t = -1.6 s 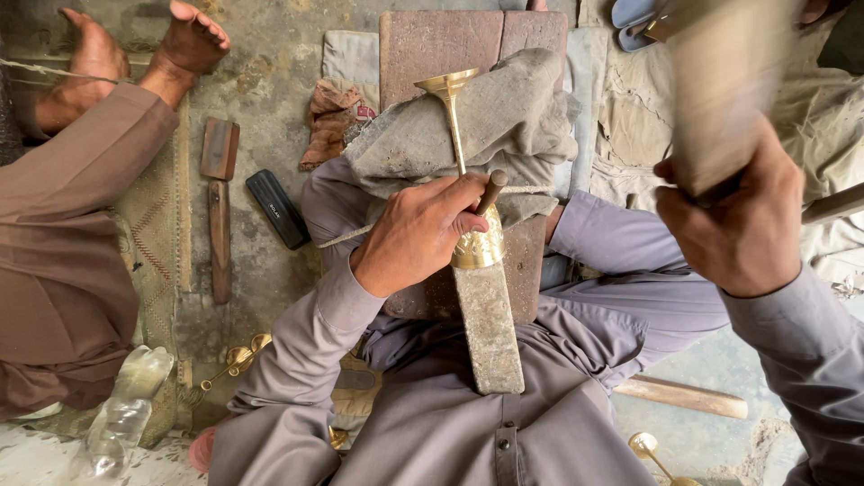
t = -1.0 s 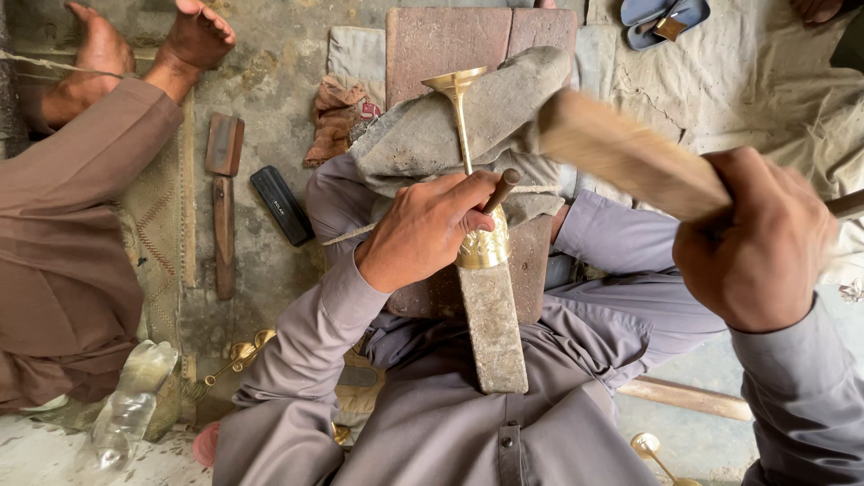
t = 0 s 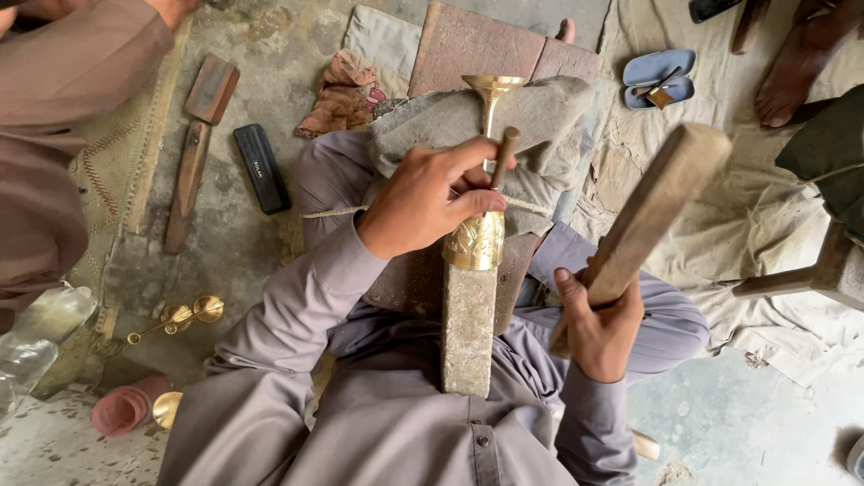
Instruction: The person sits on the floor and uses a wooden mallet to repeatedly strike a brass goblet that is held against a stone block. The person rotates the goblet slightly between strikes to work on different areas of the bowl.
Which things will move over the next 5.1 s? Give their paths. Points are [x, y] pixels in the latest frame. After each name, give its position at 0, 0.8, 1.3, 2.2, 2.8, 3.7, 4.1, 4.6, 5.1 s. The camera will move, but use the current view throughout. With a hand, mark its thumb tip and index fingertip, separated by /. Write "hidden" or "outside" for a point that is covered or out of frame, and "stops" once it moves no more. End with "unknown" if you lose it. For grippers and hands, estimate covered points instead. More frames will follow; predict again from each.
long wooden mallet stick: [637, 232] [672, 214] [698, 177] [709, 207] [734, 170] [647, 190] [630, 183] [637, 144] [635, 150]
small metal chisel: [502, 163] [535, 178] [531, 177] [517, 174] [519, 181] [518, 181] [517, 188] stops
left hand: [504, 202]/[505, 169] [528, 212]/[526, 170] [523, 213]/[517, 174] [516, 211]/[511, 182] [519, 220]/[509, 187] [514, 217]/[510, 190] [513, 220]/[506, 198] stops
right hand: [564, 275]/[590, 267] [685, 243]/[697, 201] [679, 246]/[692, 212] [726, 253]/[739, 209] [713, 241]/[744, 198] [654, 209]/[658, 177] [648, 207]/[643, 170] [639, 203]/[640, 166] [622, 207]/[635, 166]

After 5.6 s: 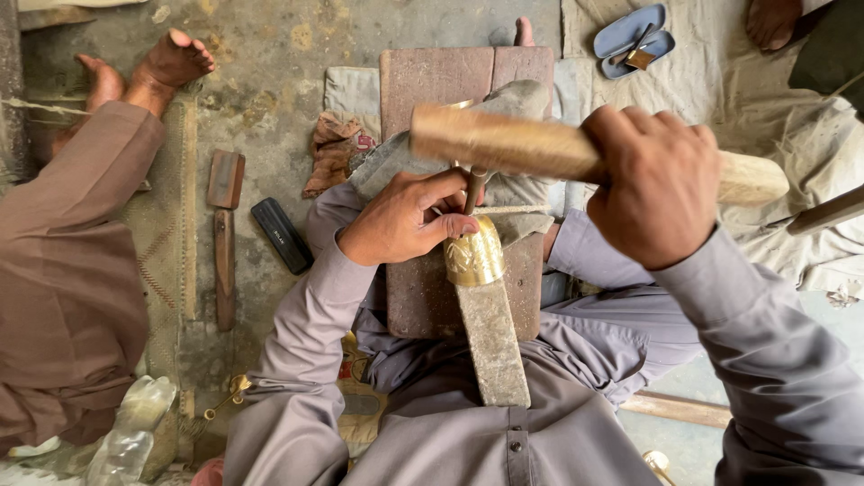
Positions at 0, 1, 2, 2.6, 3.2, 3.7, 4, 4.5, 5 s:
long wooden mallet stick: [594, 155] [640, 192] [624, 142] [607, 105] [610, 108] [624, 139] [604, 140] [565, 101] [600, 124]
small metal chisel: [473, 196] [486, 202] [491, 162] [486, 163] [482, 160] [480, 167] [471, 169] [453, 190] [451, 191]
left hand: [479, 225]/[474, 204] [491, 230]/[486, 199] [499, 199]/[486, 163] [498, 199]/[479, 165] [496, 197]/[474, 164] [495, 197]/[473, 166] [488, 187]/[469, 154] [479, 208]/[452, 199] [473, 204]/[446, 199]
right hand: [602, 173]/[592, 148] [654, 208]/[651, 180] [656, 174]/[640, 109] [639, 161]/[637, 104] [655, 147]/[643, 108] [659, 149]/[644, 105] [642, 146]/[629, 114] [607, 131]/[592, 84] [613, 132]/[597, 106]

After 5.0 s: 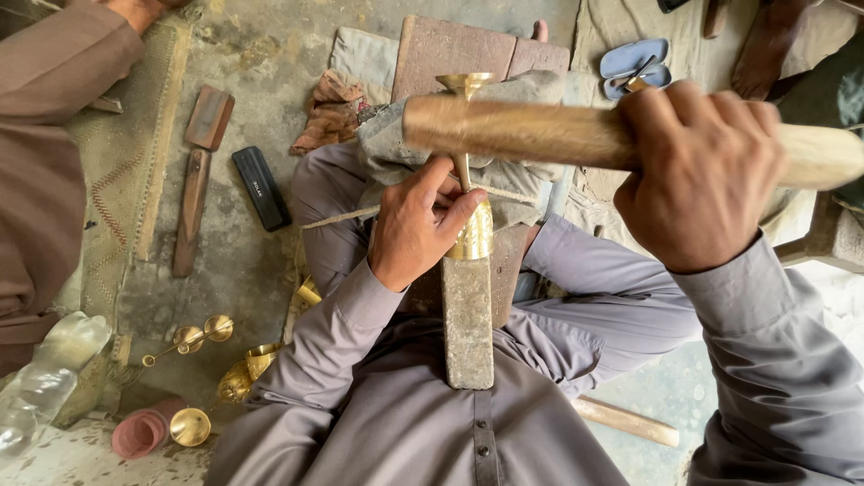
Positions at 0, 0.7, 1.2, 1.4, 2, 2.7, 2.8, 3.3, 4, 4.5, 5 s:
long wooden mallet stick: [628, 139] [655, 140] [644, 137] [630, 86] [625, 66] [608, 50] [624, 79] [647, 7] [623, 63] [646, 86] [652, 89]
small metal chisel: [464, 175] [459, 170] [457, 168] stops
left hand: [484, 192]/[457, 182] [478, 192]/[454, 171] [476, 188]/[458, 173] [469, 189]/[447, 158] [476, 193]/[458, 160] [474, 193]/[451, 166] [476, 192]/[451, 168] [475, 189]/[451, 167] [474, 189]/[450, 164] [477, 192]/[452, 178] [474, 192]/[448, 175]
right hand: [637, 149]/[630, 121] [660, 147]/[656, 120] [655, 134]/[661, 105] [653, 146]/[664, 73] [661, 115]/[647, 50] [623, 109]/[635, 48] [647, 87]/[631, 48] [637, 86]/[649, 39] [641, 82]/[650, 57] [637, 75]/[646, 58] [649, 72]/[656, 59]

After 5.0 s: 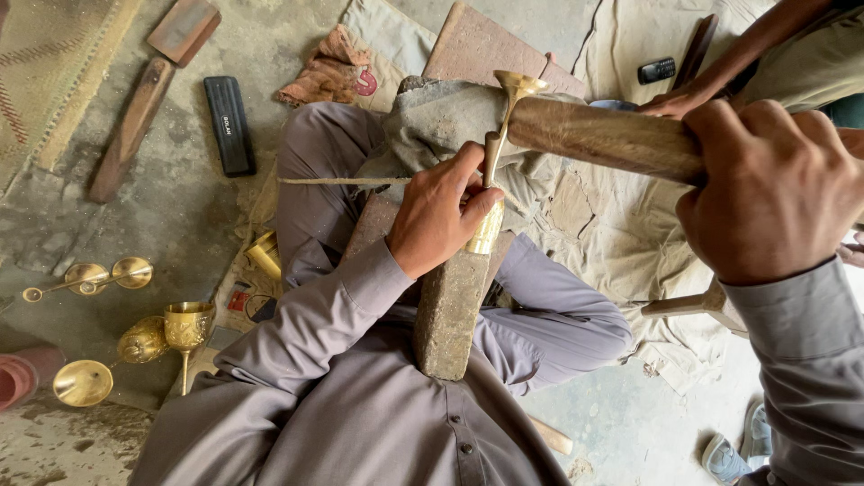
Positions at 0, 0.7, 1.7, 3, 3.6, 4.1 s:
long wooden mallet stick: [695, 151] [746, 89] [697, 107] [678, 128] [675, 76] [693, 70]
small metal chisel: [489, 163] [509, 163] [492, 163] [484, 164] stops
left hand: [502, 192]/[483, 169] [516, 194]/[501, 164] [503, 190]/[487, 168] [500, 192]/[478, 173] stops
right hand: [697, 138]/[709, 129] [711, 151]/[741, 124] [710, 139]/[726, 88] [680, 125]/[694, 115] [686, 122]/[685, 103] [672, 114]/[683, 110]

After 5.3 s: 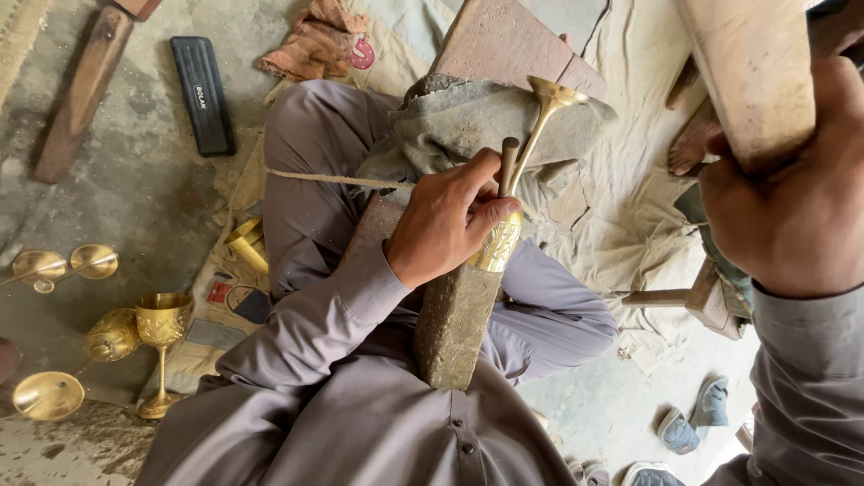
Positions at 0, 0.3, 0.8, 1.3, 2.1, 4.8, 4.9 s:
long wooden mallet stick: [759, 88] [728, 154] [534, 204] [572, 219] [537, 264] stops
small metal chisel: [506, 170] [460, 155] [444, 199] [444, 185] hidden hidden hidden
left hand: [516, 205]/[495, 186] [485, 175]/[468, 165] [456, 227]/[449, 208] [466, 217]/[452, 199] [656, 462]/[642, 457] unknown
right hand: [717, 138]/[732, 114] [707, 203]/[748, 168] [479, 251]/[519, 221] [534, 237]/[526, 228] [516, 265]/[513, 276] stops

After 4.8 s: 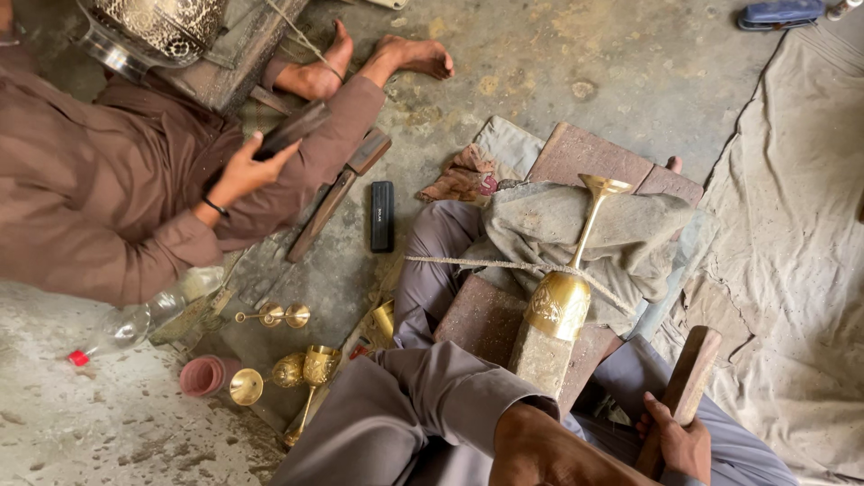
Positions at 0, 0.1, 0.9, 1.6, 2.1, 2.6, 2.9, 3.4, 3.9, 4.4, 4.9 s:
long wooden mallet stick: [678, 402] [678, 399] [737, 412] [681, 258] [651, 220] [581, 197] [610, 204] [642, 212] [685, 215] [734, 272] [775, 335]
small metal chisel: hidden hidden [487, 275] [528, 254] [530, 264] [528, 270] [527, 268] [533, 266] [545, 264] [568, 271] [598, 298]
right hand: [650, 397]/[652, 411] [649, 394]/[650, 407] [688, 410]/[719, 404] [690, 306]/[720, 263] [695, 241]/[671, 205] [642, 216]/[622, 184] [650, 196]/[643, 188] [692, 211]/[687, 200] [740, 240]/[739, 220] [782, 303]/[766, 274] [820, 367]/[814, 352]

